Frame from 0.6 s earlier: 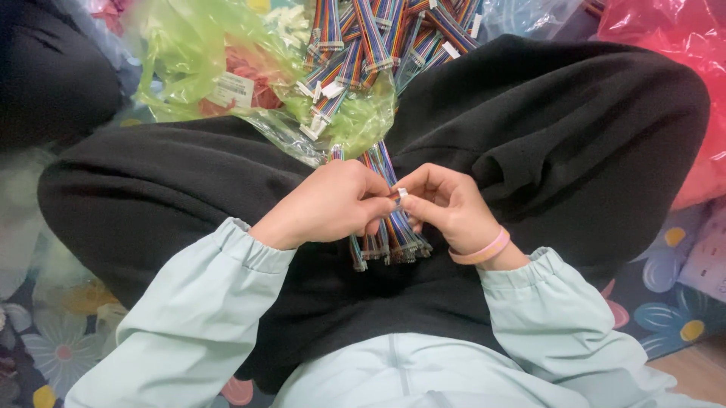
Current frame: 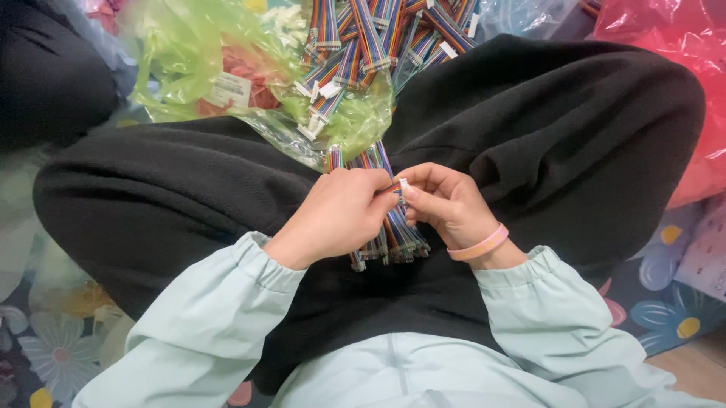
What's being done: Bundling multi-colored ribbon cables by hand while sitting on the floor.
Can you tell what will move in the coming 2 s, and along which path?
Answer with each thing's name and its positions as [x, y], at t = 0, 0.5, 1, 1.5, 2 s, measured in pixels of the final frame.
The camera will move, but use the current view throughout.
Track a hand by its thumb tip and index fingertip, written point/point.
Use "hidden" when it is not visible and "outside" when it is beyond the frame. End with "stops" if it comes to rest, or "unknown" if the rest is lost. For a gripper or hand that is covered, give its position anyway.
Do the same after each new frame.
multi-colored ribbon cable with white connector: [391, 189] [391, 197] [336, 47] outside outside
left hand: [394, 196]/[375, 212] [388, 201]/[383, 226] [352, 64]/[337, 23] [328, 115]/[319, 91] [308, 124]/[307, 123]
right hand: [408, 190]/[401, 178] [403, 200]/[397, 186] [411, 175]/[397, 156] stops

